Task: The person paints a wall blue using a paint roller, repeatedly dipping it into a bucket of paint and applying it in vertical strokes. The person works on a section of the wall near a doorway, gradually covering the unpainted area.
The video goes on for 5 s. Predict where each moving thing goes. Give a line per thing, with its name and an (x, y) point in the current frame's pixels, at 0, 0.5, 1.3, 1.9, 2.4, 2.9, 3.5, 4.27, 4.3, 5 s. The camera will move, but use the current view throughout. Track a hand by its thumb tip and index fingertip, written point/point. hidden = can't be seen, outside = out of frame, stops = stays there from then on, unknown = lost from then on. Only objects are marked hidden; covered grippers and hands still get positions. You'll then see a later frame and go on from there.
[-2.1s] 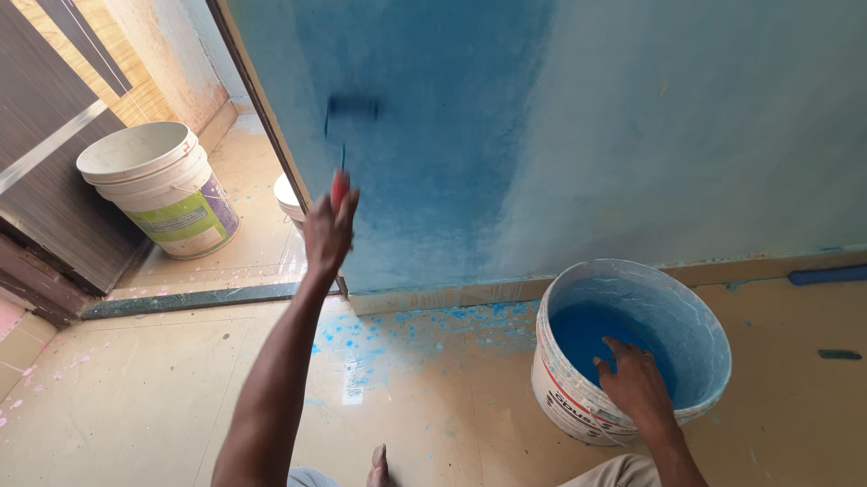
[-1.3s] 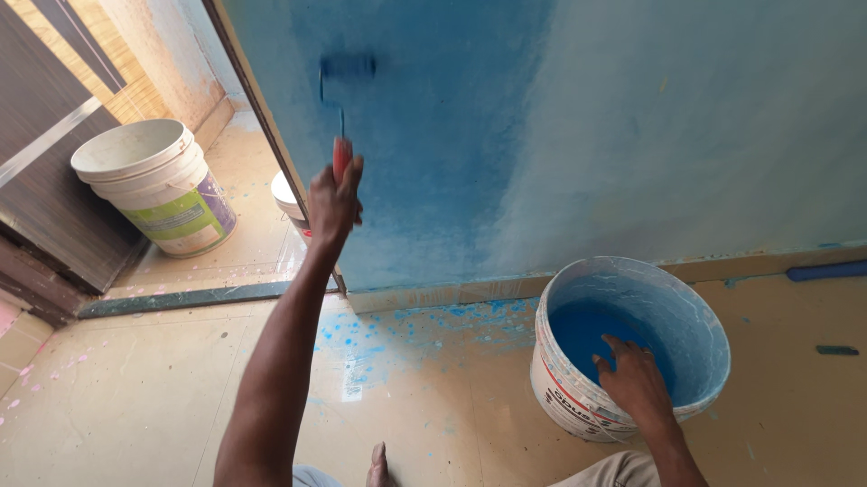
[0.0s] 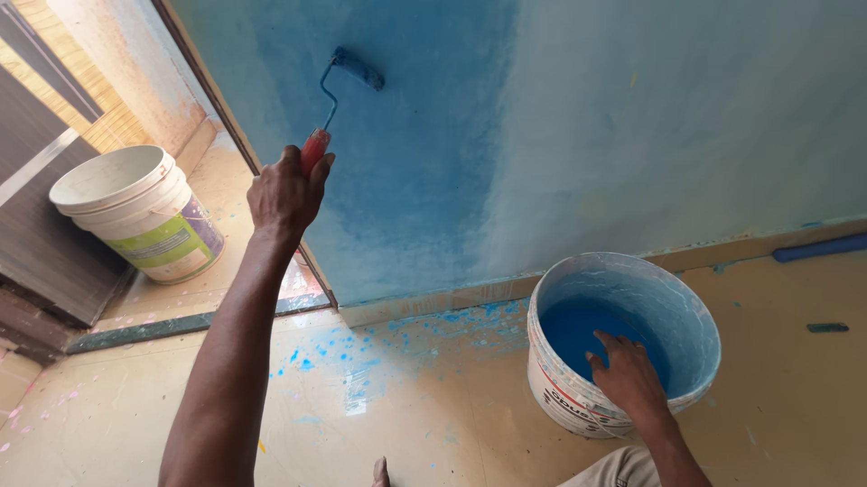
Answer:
small paint roller with red handle: (335, 103) (341, 95) (333, 110) (346, 80) (354, 75) (379, 62) (400, 56) (394, 75) (392, 80) (384, 103)
left hand: (328, 158)/(301, 169) (344, 153)/(325, 173) (339, 166)/(320, 186) (346, 144)/(323, 158) (330, 130)/(294, 127) (350, 115)/(311, 107) (374, 117)/(338, 113) (380, 137)/(350, 144) (379, 140)/(348, 148) (377, 156)/(349, 165)

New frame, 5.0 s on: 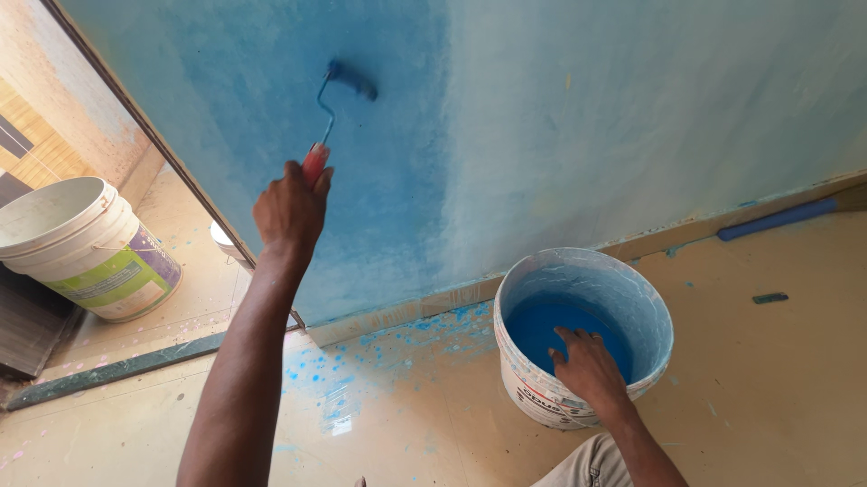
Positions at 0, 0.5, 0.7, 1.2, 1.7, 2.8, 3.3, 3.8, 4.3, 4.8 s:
small paint roller with red handle: (332, 118) (336, 114) (353, 96) (366, 111) (372, 120) (373, 148) (372, 162) (375, 160) (380, 160) (381, 171)
left hand: (330, 171)/(303, 182) (332, 170)/(303, 180) (355, 155)/(327, 167) (382, 167)/(363, 187) (385, 174)/(365, 191) (385, 194)/(365, 209) (381, 204)/(361, 221) (382, 207)/(362, 222) (387, 206)/(367, 221) (391, 216)/(371, 229)

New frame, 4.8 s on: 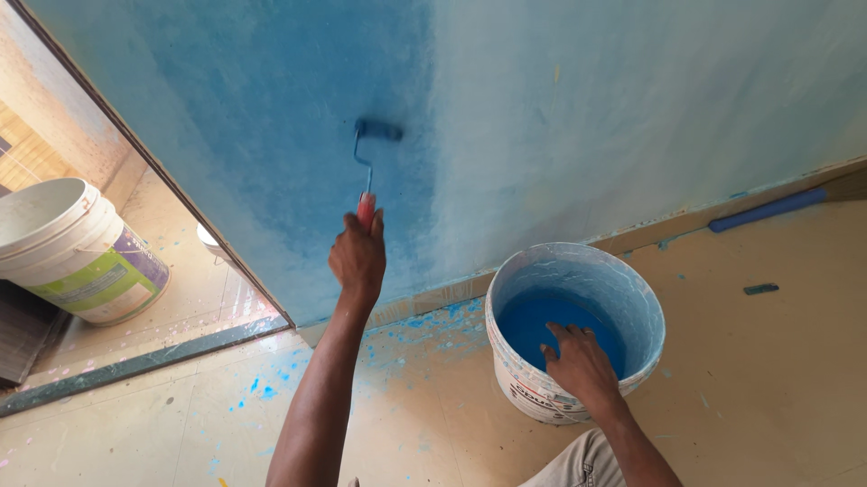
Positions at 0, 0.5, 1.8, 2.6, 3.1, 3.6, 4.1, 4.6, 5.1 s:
small paint roller with red handle: (370, 168) (377, 159) (393, 138) (393, 171) (386, 195) (387, 203) (393, 193) (392, 199) (403, 205)
left hand: (381, 213)/(361, 226) (388, 204)/(367, 218) (401, 189)/(381, 204) (399, 215)/(380, 228) (393, 236)/(374, 249) (395, 242)/(378, 256) (398, 235)/(380, 247) (397, 240)/(378, 251) (412, 244)/(394, 257)

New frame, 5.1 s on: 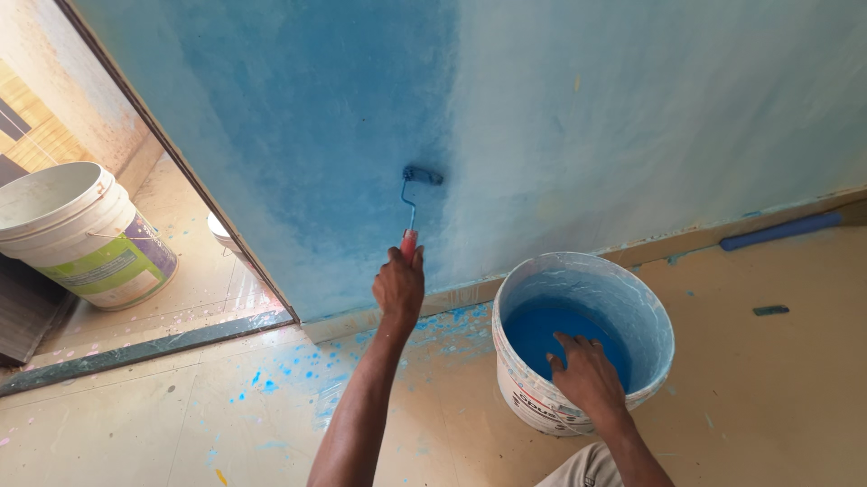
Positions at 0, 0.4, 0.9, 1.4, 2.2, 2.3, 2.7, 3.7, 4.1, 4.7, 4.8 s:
small paint roller with red handle: (413, 207) (415, 216) (426, 204) (427, 190) (399, 188) (393, 201) (411, 156) (406, 158) (395, 185) (398, 173) (402, 156)
left hand: (420, 246)/(402, 258) (426, 254)/(410, 267) (445, 239)/(430, 256) (452, 225)/(436, 242) (403, 235)/(382, 244) (398, 243)/(379, 254) (414, 208)/(392, 219) (413, 209)/(395, 224) (402, 230)/(384, 244) (402, 219)/(382, 232) (403, 206)/(381, 216)

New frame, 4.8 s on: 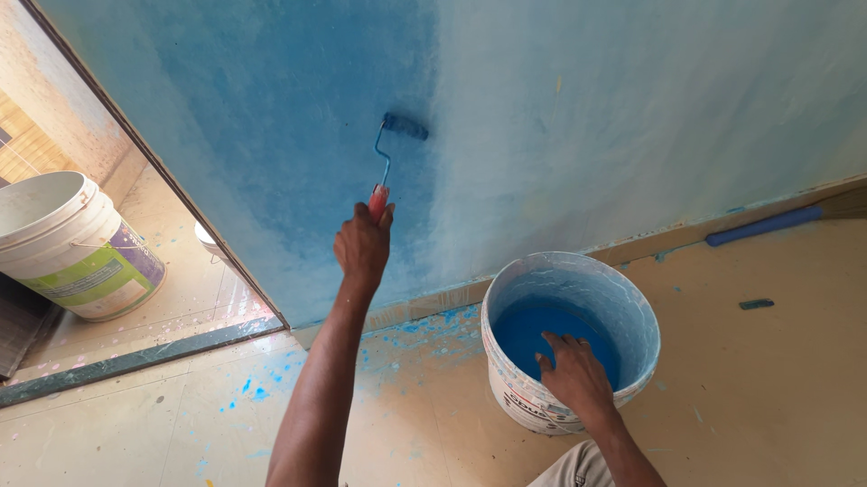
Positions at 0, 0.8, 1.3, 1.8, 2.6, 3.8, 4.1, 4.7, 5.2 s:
small paint roller with red handle: (389, 160) (371, 198) (386, 139) (385, 145) (402, 137) (408, 136) (410, 111) (415, 145) (415, 171)
left hand: (391, 209)/(369, 220) (378, 241)/(359, 254) (407, 191)/(402, 212) (406, 182)/(403, 206) (432, 179)/(434, 204) (428, 178)/(421, 199) (433, 158)/(425, 183) (436, 182)/(429, 206) (434, 213)/(427, 232)

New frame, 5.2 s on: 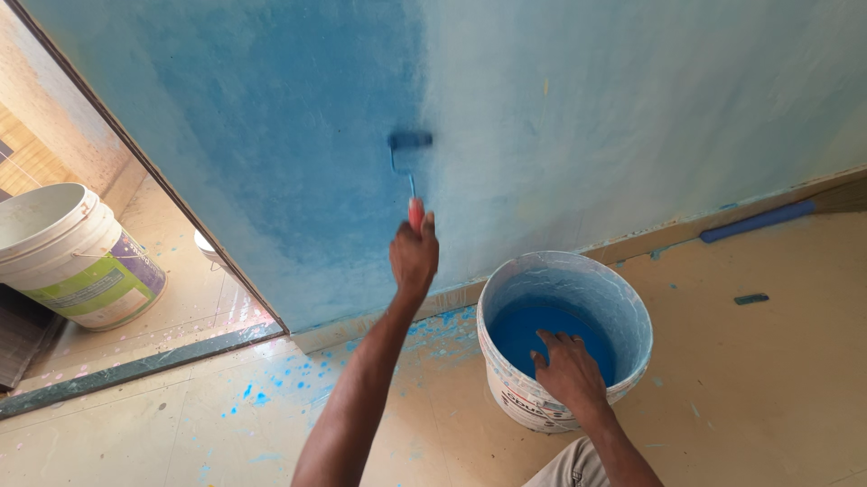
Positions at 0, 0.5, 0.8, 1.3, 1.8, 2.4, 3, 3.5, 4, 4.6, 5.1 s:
small paint roller with red handle: (410, 174) (412, 164) (410, 148) (412, 207) (401, 135) (407, 104) (407, 125) (411, 121) (417, 168) (418, 192) (426, 276)
left hand: (430, 216)/(423, 235) (431, 204)/(424, 222) (428, 191)/(419, 209) (430, 241)/(426, 257) (423, 172)/(411, 194) (427, 156)/(416, 179) (425, 173)/(413, 192) (430, 171)/(419, 193) (437, 208)/(429, 227) (440, 232)/(436, 249) (443, 300)/(442, 318)

